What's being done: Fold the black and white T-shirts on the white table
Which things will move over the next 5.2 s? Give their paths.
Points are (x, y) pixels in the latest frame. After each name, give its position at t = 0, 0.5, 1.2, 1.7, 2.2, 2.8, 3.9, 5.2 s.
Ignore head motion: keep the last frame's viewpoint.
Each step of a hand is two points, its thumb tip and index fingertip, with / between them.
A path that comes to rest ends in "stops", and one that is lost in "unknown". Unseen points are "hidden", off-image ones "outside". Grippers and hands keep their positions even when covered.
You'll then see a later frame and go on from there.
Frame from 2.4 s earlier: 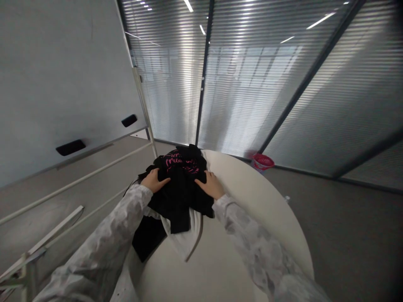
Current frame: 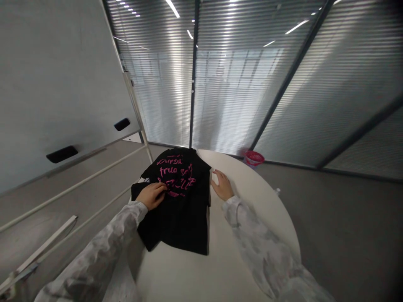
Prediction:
black T-shirt with pink lettering: (177, 195) (174, 192) (170, 184) (168, 186) stops
left hand: (164, 194)/(169, 191) (191, 225)/(190, 212) (178, 199)/(177, 186) (198, 235)/(202, 215) (205, 243)/(208, 221) unknown
right hand: (213, 181)/(213, 172) (232, 210)/(231, 200) (231, 210)/(230, 203) (231, 221)/(229, 203) (228, 236)/(226, 214) (227, 237)/(227, 213) stops

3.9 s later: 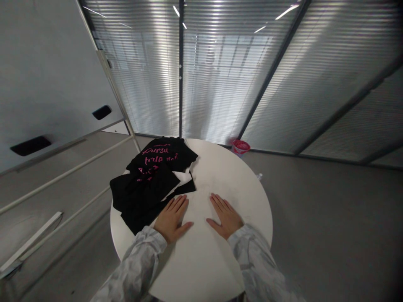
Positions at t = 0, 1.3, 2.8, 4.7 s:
black T-shirt with pink lettering: (152, 174) (152, 174) (157, 170) (193, 185)
left hand: (191, 224)/(190, 200) (191, 224)/(190, 200) (166, 177)/(164, 175) (157, 188)/(151, 187)
right hand: (209, 218)/(210, 196) (209, 219)/(210, 196) (190, 158)/(192, 155) (232, 164)/(241, 161)

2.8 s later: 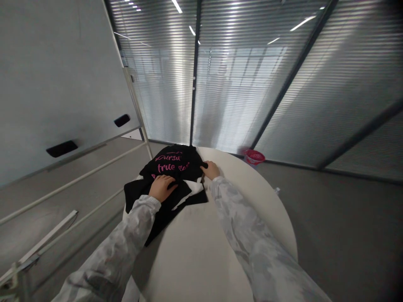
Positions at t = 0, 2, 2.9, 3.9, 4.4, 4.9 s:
black T-shirt with pink lettering: (169, 177) (204, 196) (208, 211) (207, 208) (205, 204) (206, 203)
left hand: (177, 185)/(176, 183) (168, 196)/(162, 194) (162, 232)/(159, 225) (160, 158)/(152, 163) (169, 149)/(165, 147) (175, 149)/(172, 150)
right hand: (201, 167)/(203, 164) (246, 176)/(256, 174) (279, 242)/(283, 237) unknown

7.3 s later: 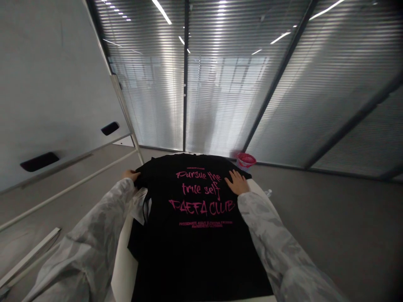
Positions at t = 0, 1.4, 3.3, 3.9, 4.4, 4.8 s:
left hand: (140, 173)/(136, 174) (176, 189)/(174, 176) (198, 242)/(195, 242) (188, 225)/(187, 222) (181, 190)/(177, 192) (180, 193)/(176, 194)
right hand: (227, 179)/(230, 172) (197, 173)/(200, 173) unknown

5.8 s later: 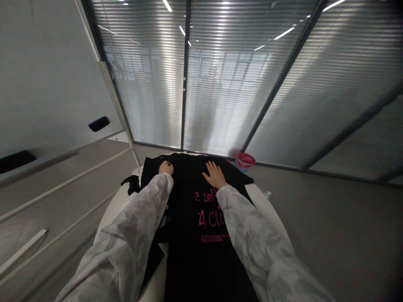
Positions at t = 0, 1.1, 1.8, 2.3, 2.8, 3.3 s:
left hand: (172, 165)/(171, 164) (172, 167)/(171, 167) (196, 196)/(194, 182) (202, 214)/(197, 194) (201, 216)/(197, 196) (198, 176)/(188, 170)
right hand: (203, 173)/(206, 163) (207, 176)/(210, 168) (238, 182)/(241, 177) (241, 183)/(246, 181) (218, 184)/(214, 181) (213, 194)/(210, 186)

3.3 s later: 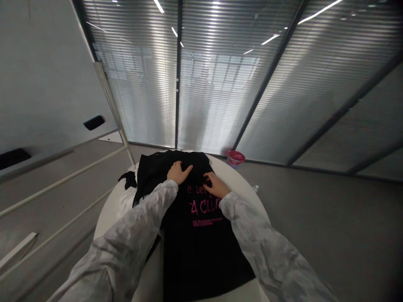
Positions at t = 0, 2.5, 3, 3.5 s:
right hand: (206, 184)/(203, 178) (214, 192)/(213, 191) (213, 192)/(213, 190) (228, 202)/(230, 196)

